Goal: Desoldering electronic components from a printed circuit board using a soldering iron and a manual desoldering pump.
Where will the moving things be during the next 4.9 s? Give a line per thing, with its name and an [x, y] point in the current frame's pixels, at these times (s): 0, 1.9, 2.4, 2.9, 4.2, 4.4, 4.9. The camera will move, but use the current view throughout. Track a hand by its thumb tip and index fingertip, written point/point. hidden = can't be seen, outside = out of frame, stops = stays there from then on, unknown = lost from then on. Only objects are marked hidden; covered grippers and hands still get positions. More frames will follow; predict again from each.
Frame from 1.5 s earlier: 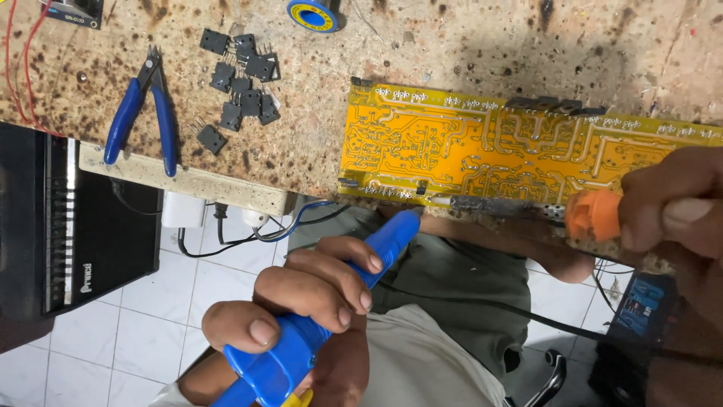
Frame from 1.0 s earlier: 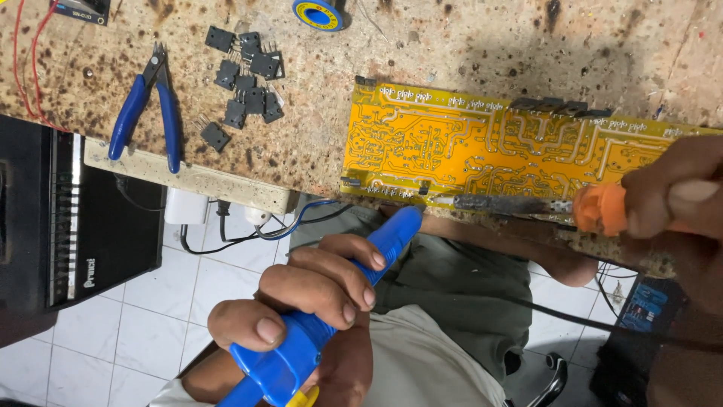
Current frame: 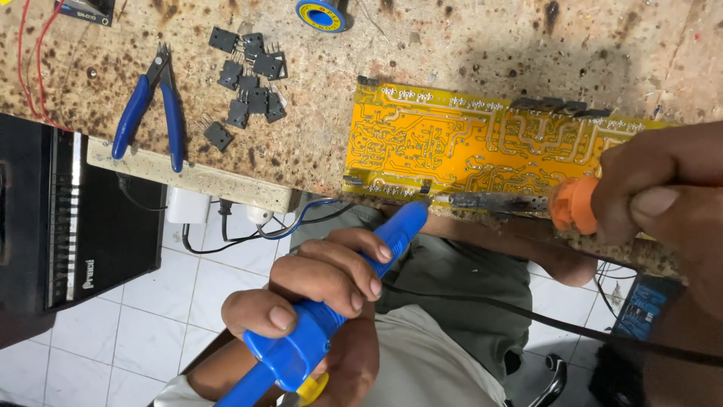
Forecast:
yellow circuit board: [547, 164] [547, 164] [555, 167] [562, 155] [618, 222] [647, 263] [655, 301]
blue and yellow desoldering pump: [296, 344] [326, 236] [356, 227] [360, 212] [356, 277] [367, 339] outside
orange-handled soldering iron: [574, 205] hidden [717, 217] outside outside outside outside
left hand: [348, 391]/[289, 327] [384, 247]/[334, 215] [383, 212]/[374, 194] [389, 195]/[372, 188] [412, 262]/[412, 256] [423, 324]/[421, 317] outside

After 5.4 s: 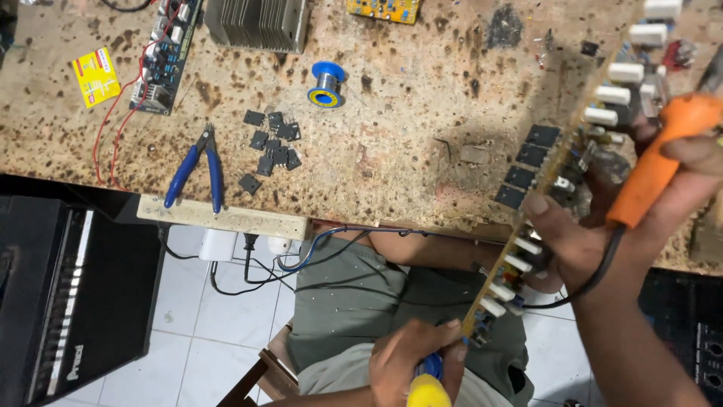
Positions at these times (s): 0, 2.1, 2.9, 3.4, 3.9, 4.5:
yellow circuit board: [561, 175] [537, 99] [460, 182] stops
blue and yellow desoldering pump: [429, 371] [446, 366] [425, 343] [459, 373] [453, 318] [494, 287]
orange-handled soldering iron: [691, 118] [627, 58] [433, 151] [639, 324] [639, 384] [598, 349]
left hand: [458, 343]/[454, 321] [454, 367]/[469, 361] [442, 326]/[449, 334] [452, 394]/[481, 335] [471, 339]/[459, 303] [510, 312]/[480, 276]
right hand: [532, 189]/[659, 147] [522, 117]/[528, 44] [442, 221]/[446, 182] [642, 375]/[588, 345] [657, 394]/[627, 401] [630, 377]/[606, 368]

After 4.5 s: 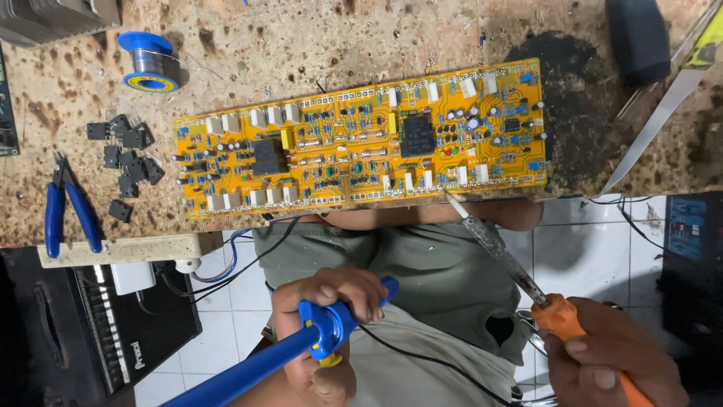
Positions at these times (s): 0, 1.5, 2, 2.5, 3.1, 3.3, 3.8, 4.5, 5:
blue and yellow desoldering pump: [328, 326] [298, 336] [301, 318] [377, 361] [426, 363] [416, 367] [388, 317] [279, 326] [290, 333]
orange-handled soldering iron: [557, 317] [601, 289] [590, 287] outside [536, 371] [452, 376] [600, 331] [573, 308] [587, 297]
left hand: [320, 378]/[328, 301] [351, 371]/[280, 315] [298, 402]/[286, 287] [414, 389]/[411, 319] [400, 355]/[419, 321] [424, 347]/[422, 342] [417, 355]/[403, 296] [303, 391]/[273, 305] [348, 382]/[266, 313]
right hand: [592, 352]/[567, 338] [669, 317]/[633, 312] [651, 320]/[619, 305] outside/[668, 321] outside outside [627, 366]/[599, 344] [603, 339]/[573, 298] [648, 330]/[603, 315]

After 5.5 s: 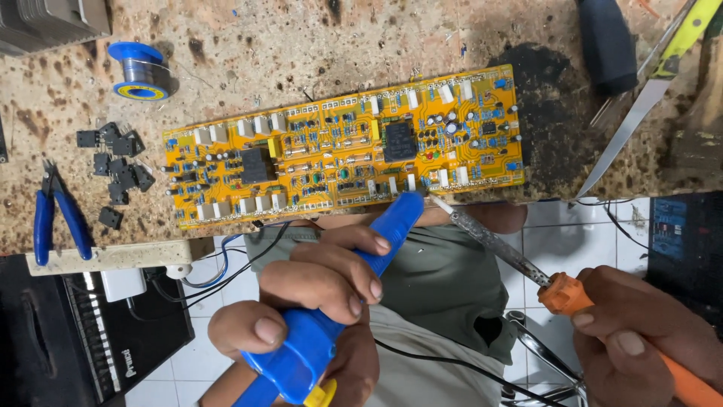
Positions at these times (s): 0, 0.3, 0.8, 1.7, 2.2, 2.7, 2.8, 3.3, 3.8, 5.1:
blue and yellow desoldering pump: [299, 350] [299, 338] [265, 341] [398, 370] [379, 317] [334, 278] [334, 277] [304, 280] [226, 330] [236, 305]
orange-handled soldering iron: [564, 295] [562, 295] [684, 318] [400, 365] [525, 319] [517, 296] [525, 286] [548, 255] [471, 257] [548, 264]
left hand: [354, 398]/[280, 333] [338, 382]/[287, 313] [324, 348]/[295, 305] [401, 366]/[394, 360] [385, 332]/[390, 310] [363, 272]/[357, 267] [363, 270]/[358, 264] [340, 284]/[326, 256] [198, 386]/[236, 301] [198, 368]/[250, 276]
right hand: [605, 325]/[595, 317] [613, 328]/[574, 313] [642, 313]/[625, 316] outside [575, 360]/[543, 341] [565, 331]/[534, 314] [573, 320]/[542, 308] [606, 279]/[567, 275] [495, 265]/[490, 277] [584, 294]/[571, 283]

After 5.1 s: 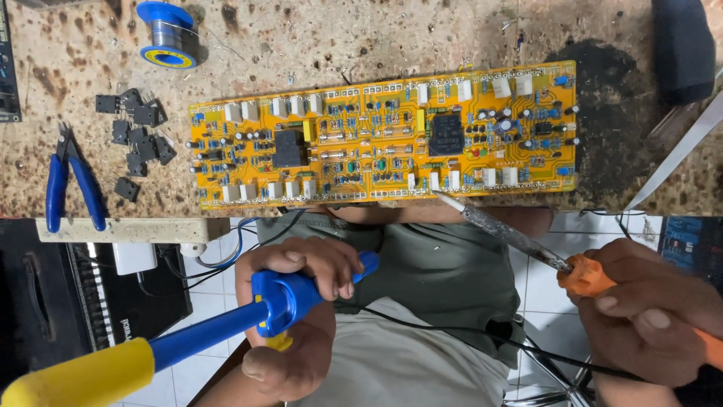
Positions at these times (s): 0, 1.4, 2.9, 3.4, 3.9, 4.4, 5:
blue and yellow desoldering pump: [285, 301] [223, 332] [389, 350] [424, 371] [417, 322] [362, 280] [358, 274]
orange-handled soldering iron: [584, 276] [589, 275] [676, 317] [470, 376] [604, 336] [606, 329] [627, 339]
left hand: [249, 369]/[296, 269] [238, 370]/[215, 300] [384, 380]/[390, 323] [412, 363]/[410, 357] [425, 351]/[424, 304] [395, 297]/[382, 263] [387, 284]/[378, 253]
right hand: [621, 311]/[608, 299] [652, 309]/[607, 302] [666, 348]/[615, 313] outside [590, 367]/[602, 350] [627, 342]/[601, 311] [643, 359]/[620, 314]

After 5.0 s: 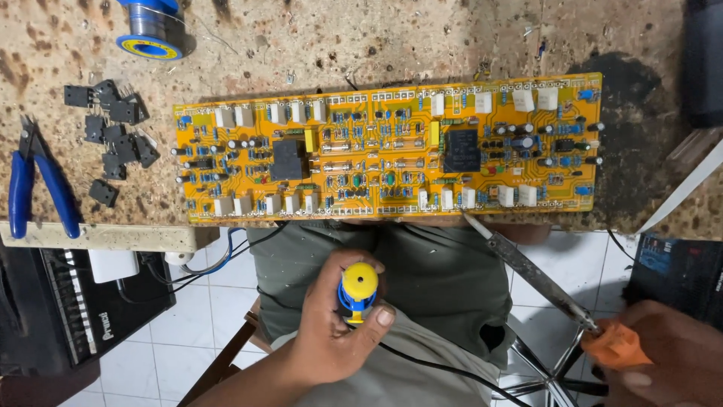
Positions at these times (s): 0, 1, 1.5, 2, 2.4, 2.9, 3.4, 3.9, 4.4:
blue and yellow desoldering pump: [357, 294] [351, 274] [298, 344] [256, 402] outside outside [352, 357] [389, 355] [412, 200]
orange-handled soldering iron: [613, 344] [639, 300] [661, 264] [647, 267] [637, 271] [629, 275] outside [667, 343] outside
left hand: [388, 307]/[377, 271] [382, 286]/[373, 238] [274, 337]/[307, 310] outside/[219, 375] outside outside/[327, 386] [386, 393]/[373, 306] [387, 380]/[390, 339] [389, 232]/[414, 160]

